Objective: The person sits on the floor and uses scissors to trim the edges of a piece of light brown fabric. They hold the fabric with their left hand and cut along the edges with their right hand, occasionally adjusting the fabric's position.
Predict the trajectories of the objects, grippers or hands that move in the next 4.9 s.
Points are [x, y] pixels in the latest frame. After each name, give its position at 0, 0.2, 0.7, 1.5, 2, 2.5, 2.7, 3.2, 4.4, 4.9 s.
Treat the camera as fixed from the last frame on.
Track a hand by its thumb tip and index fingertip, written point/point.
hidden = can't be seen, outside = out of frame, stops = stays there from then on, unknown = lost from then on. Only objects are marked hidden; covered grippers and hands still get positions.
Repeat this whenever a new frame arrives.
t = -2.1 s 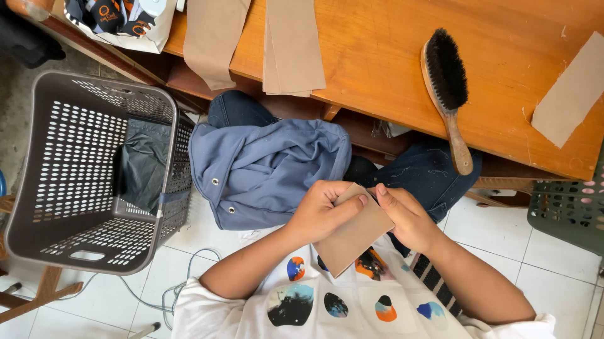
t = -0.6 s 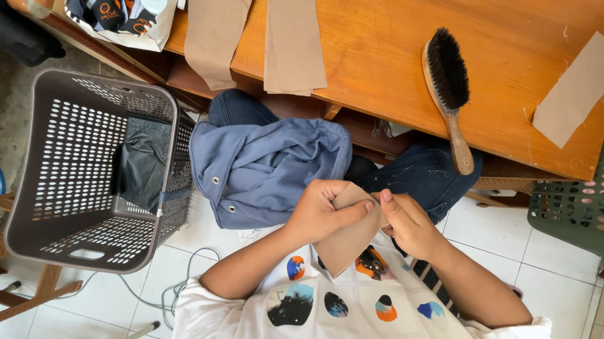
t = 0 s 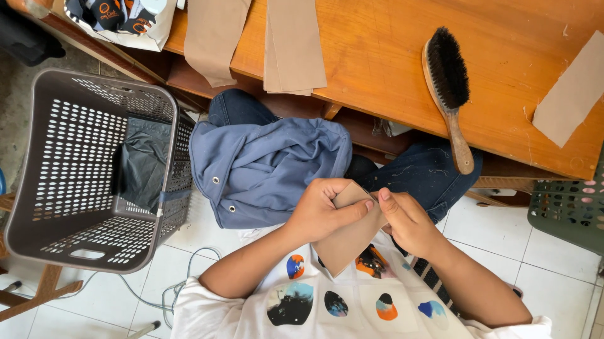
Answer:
right hand: [382, 187]/[379, 230] [386, 190]/[381, 234] [384, 190]/[385, 230] [382, 186]/[378, 227] [381, 187]/[378, 224] [382, 184]/[373, 224] stops

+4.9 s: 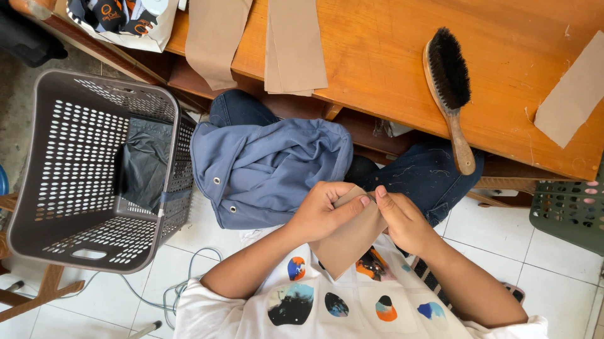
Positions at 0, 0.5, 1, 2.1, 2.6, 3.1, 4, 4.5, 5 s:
light brown fabric piece: [349, 234] [348, 234] [349, 234] [348, 235] [346, 236] [346, 236] [349, 237] [342, 225] [353, 192]
small black scissors: [372, 196] [372, 196] [372, 196] [372, 196] hidden hidden [378, 199] [410, 189] [430, 170]
left hand: [366, 197]/[357, 214] [366, 197]/[357, 214] [365, 198]/[358, 214] [366, 201]/[358, 215] [365, 201]/[360, 215] [365, 200]/[359, 214] [374, 215]/[366, 213] [354, 190]/[353, 190] [359, 205]/[355, 204]
right hand: [383, 188]/[373, 225] [387, 188]/[378, 224] [381, 188]/[376, 227] [386, 188]/[379, 225] [385, 188]/[381, 225] [384, 187]/[380, 227] [386, 180]/[375, 219] [376, 191]/[378, 187] [411, 166]/[397, 151]

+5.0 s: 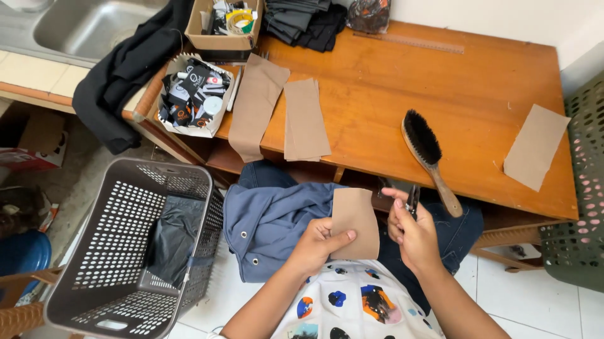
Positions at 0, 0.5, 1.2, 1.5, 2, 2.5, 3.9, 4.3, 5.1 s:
light brown fabric piece: [355, 222] [343, 208] [377, 163] [373, 162] [374, 166] [374, 167] [372, 202] [366, 198] [356, 202]
small black scissors: [412, 202] [377, 237] [392, 196] [393, 205] [405, 210] [401, 212] [421, 235] [404, 240] [391, 248]
left hand: [360, 232]/[358, 232] [332, 198]/[338, 190] [348, 190]/[349, 187] [356, 200]/[353, 191] [346, 191]/[356, 195] [360, 184]/[366, 183] [386, 228]/[385, 211] [384, 219]/[379, 208] [379, 223]/[367, 204]
right hand: [397, 201]/[385, 191] [364, 244]/[352, 242] [375, 196]/[379, 209] [375, 203]/[377, 209] [388, 207]/[388, 209] [386, 211]/[385, 214] [433, 225]/[407, 244] [408, 229]/[387, 256] [393, 235]/[389, 264]

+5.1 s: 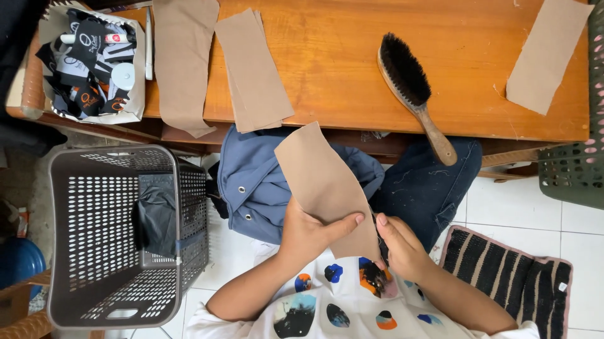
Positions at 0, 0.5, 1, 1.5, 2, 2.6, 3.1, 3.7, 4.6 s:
light brown fabric piece: [328, 191] [323, 193] [320, 209] [306, 213] [311, 211] [313, 211] [312, 213] [313, 214] [316, 216]
small black scissors: [378, 229] [372, 226] [355, 226] [354, 235] [358, 235] [358, 230] [356, 228] stops
left hand: [360, 215]/[342, 190] [349, 207]/[321, 179] [335, 225]/[325, 197] [328, 231]/[327, 211] [333, 227]/[326, 212] [332, 223]/[323, 208] stops
right hand: [379, 214]/[378, 246] [375, 211]/[373, 246] [359, 214]/[351, 249] [357, 226]/[361, 272] [358, 224]/[367, 273] [359, 221]/[364, 269] [357, 221]/[365, 268] [361, 222]/[355, 259] [362, 221]/[355, 259]

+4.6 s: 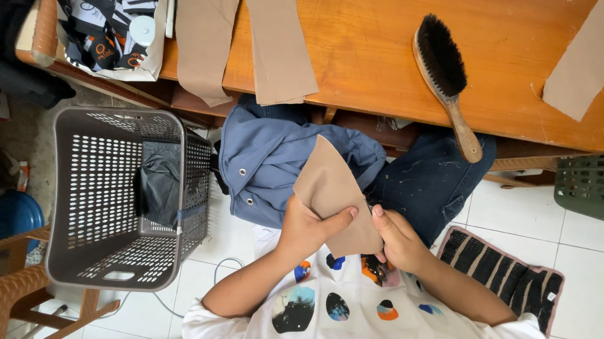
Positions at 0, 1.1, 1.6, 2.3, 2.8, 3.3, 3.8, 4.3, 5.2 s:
left hand: [352, 210]/[340, 188] [357, 214]/[345, 189] [358, 214]/[345, 187] [372, 216]/[359, 189] [373, 216]/[360, 188] [371, 216]/[360, 188] [374, 219]/[361, 190] stops
right hand: [380, 208]/[368, 246] [383, 206]/[370, 242] [381, 205]/[369, 240] [383, 205]/[371, 241] [383, 204]/[373, 242] [381, 202]/[371, 242] [378, 195]/[370, 241] [378, 192]/[369, 240] [376, 194]/[362, 234]

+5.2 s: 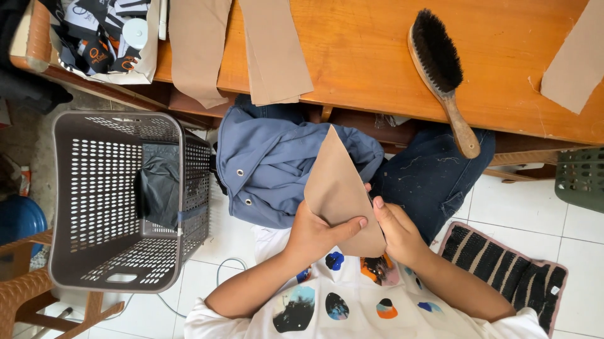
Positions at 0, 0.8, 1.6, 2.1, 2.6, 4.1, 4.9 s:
small black scissors: [372, 203] [372, 202] [373, 202] [372, 202] [376, 212] stops
left hand: [372, 219]/[358, 189] [372, 221]/[359, 187] [375, 226]/[363, 192] [373, 225]/[361, 193] [373, 228]/[362, 196] [376, 231]/[364, 195] [378, 231]/[367, 194]
right hand: [372, 193]/[358, 233] [375, 188]/[355, 233] [375, 194]/[358, 236] [376, 190]/[358, 235] [376, 192]/[361, 234] [377, 192]/[372, 234] [377, 187]/[375, 232]

